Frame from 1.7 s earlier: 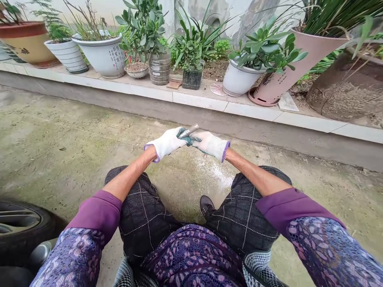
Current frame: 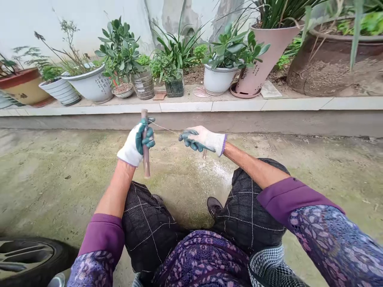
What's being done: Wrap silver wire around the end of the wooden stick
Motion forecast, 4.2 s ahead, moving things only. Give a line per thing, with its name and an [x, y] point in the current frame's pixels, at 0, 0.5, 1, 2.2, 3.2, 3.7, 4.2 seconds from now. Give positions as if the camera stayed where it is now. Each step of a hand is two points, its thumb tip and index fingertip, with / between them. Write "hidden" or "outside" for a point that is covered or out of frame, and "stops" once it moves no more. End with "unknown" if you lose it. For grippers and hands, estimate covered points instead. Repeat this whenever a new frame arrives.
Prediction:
wooden stick: [145, 144] [144, 148] [142, 178] [140, 148] [165, 146] [164, 150] [168, 153]
thin silver wire: [166, 130] [170, 130] [206, 176] [160, 130] [175, 131] [176, 128] [181, 129]
left hand: [150, 120]/[157, 123] [145, 123]/[142, 128] [137, 158]/[138, 170] [145, 131]/[145, 135] [170, 128]/[169, 129] [176, 134]/[174, 138] [180, 135]/[177, 141]
right hand: [184, 140]/[181, 141] [189, 138]/[186, 142] [224, 187]/[217, 181] [175, 130]/[174, 129] [179, 136]/[178, 141] [175, 126]/[175, 129] [176, 124]/[179, 125]

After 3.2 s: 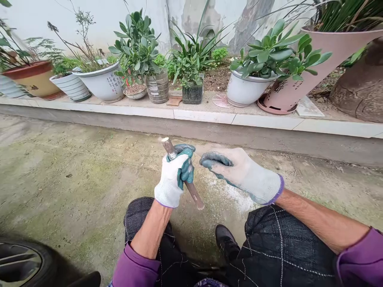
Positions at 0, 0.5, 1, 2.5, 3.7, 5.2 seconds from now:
wooden stick: [183, 174] [182, 180] [188, 186] [179, 183] [180, 190] [190, 201]
thin silver wire: [197, 155] [201, 153] [208, 157] [206, 164] [203, 157] [203, 162]
left hand: [192, 152]/[190, 151] [201, 163]/[195, 164] [207, 166]/[199, 169] [201, 173]/[197, 170] [195, 171]/[184, 173] [206, 183]/[198, 182]
right hand: [203, 163]/[199, 169] [201, 152]/[197, 151] [205, 152]/[205, 148] [221, 161]/[212, 154] [226, 154]/[219, 155] [214, 167]/[197, 151]

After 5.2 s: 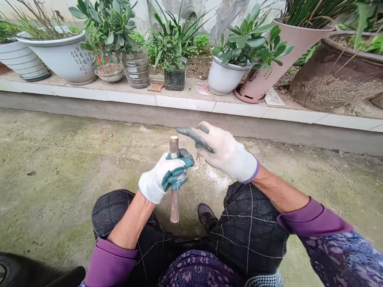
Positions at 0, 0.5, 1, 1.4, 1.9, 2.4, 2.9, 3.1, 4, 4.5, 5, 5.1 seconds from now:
wooden stick: [175, 180] [162, 167] [159, 172] [159, 172] [163, 168] [162, 175] [163, 171] [166, 176] [154, 170] [147, 164] stops
thin silver wire: [187, 143] [192, 153] [188, 158] [190, 155] [185, 154] [182, 150] [187, 152] [182, 149] [182, 143] [167, 135] [174, 135] [173, 136]
left hand: [190, 162]/[182, 162] [178, 162]/[174, 160] [178, 163]/[175, 163] [178, 167]/[174, 164] [183, 166]/[179, 164] [180, 170]/[176, 168] [183, 165]/[178, 163] [183, 171]/[178, 169] [173, 164]/[173, 160] [167, 154]/[165, 152] stops
right hand: [196, 147]/[181, 133] [201, 150]/[212, 154] [198, 154]/[208, 156] [200, 150]/[204, 151] [190, 152]/[176, 138] [194, 142]/[183, 129] [199, 141]/[188, 150] [189, 148]/[176, 136] [192, 146]/[184, 132] [174, 163]/[170, 168] [179, 166]/[172, 168] [180, 162]/[175, 161]

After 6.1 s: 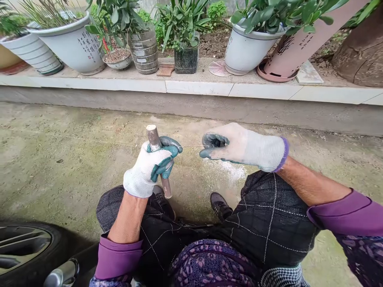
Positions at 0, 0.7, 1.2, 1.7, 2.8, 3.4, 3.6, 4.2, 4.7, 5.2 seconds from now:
wooden stick: [160, 162] [158, 160] [157, 159] [165, 161] [164, 160] [164, 159] [163, 159] [163, 162] [157, 155] [156, 150]
thin silver wire: [191, 148] [192, 143] [191, 139] [193, 136] [196, 146] [194, 144] [191, 144] [191, 124] [181, 138] [176, 143]
left hand: [176, 151]/[177, 149] [178, 151]/[177, 147] [179, 150]/[177, 149] [186, 151]/[184, 150] [183, 156]/[180, 156] [183, 152]/[183, 150] [183, 152]/[183, 149] [180, 147]/[179, 146] [174, 143]/[175, 140] [172, 142]/[172, 136]
right hand: [201, 155]/[215, 153] [200, 132]/[208, 140] [201, 141]/[205, 143] [210, 125]/[199, 128] [206, 142]/[215, 143] [198, 141]/[205, 142] [197, 142]/[199, 138] [205, 113]/[205, 112] [186, 146]/[184, 150] [186, 151]/[181, 154]

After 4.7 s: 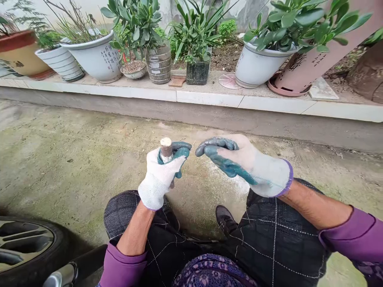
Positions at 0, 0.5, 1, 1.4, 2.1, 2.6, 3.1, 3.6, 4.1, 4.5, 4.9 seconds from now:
wooden stick: [168, 163] [168, 158] [178, 164] [168, 164] [166, 163] [169, 170] [165, 161] [160, 164] [178, 168] [170, 172] [167, 170]
thin silver wire: [194, 148] [188, 152] [195, 145] [205, 131] [194, 130] [192, 130] [191, 136] [188, 130] [195, 157] [198, 156] [193, 156]
left hand: [186, 152]/[187, 150] [185, 151]/[184, 145] [184, 161]/[187, 148] [189, 159]/[190, 154] [184, 153]/[181, 149] [184, 156]/[186, 153] [182, 154]/[181, 150] [177, 153]/[177, 149] [193, 173]/[192, 173] [190, 171]/[190, 168] [187, 162]/[187, 157]
right hand: [200, 157]/[197, 160] [200, 162]/[193, 164] [197, 141]/[198, 145] [198, 141]/[199, 148] [198, 158]/[193, 159] [202, 156]/[192, 154] [205, 167]/[197, 161] [212, 160]/[199, 159] [200, 153]/[197, 154] [205, 148]/[200, 152] [202, 159]/[197, 161]

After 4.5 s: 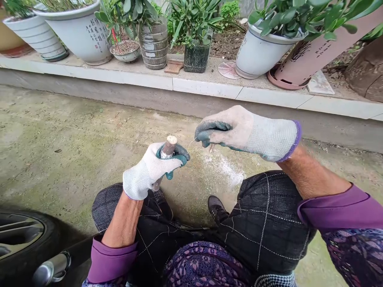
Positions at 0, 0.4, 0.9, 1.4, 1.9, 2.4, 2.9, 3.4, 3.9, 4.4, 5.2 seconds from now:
wooden stick: [163, 163] [160, 161] [160, 160] [163, 159] [163, 157] [165, 159] [163, 160] [163, 162] [174, 172] [164, 162] [160, 164]
thin silver wire: [193, 147] [188, 146] [185, 145] [185, 145] [184, 145] [185, 144] [184, 144] [186, 145] [195, 150] [183, 145] [186, 148]
left hand: [185, 162]/[185, 159] [182, 153]/[182, 148] [184, 154]/[183, 147] [188, 151]/[184, 149] [184, 151]/[181, 150] [187, 150]/[185, 146] [185, 150]/[182, 147] [185, 154]/[184, 153] [195, 168]/[192, 166] [183, 150]/[179, 148] [169, 140]/[169, 145]
right hand: [201, 138]/[196, 143] [198, 150]/[192, 152] [197, 144]/[190, 149] [195, 147]/[192, 149] [193, 152]/[190, 152] [195, 146]/[191, 149] [196, 146]/[188, 147] [196, 146]/[188, 148] [191, 141]/[186, 144] [190, 153]/[188, 152] [206, 154]/[201, 156]

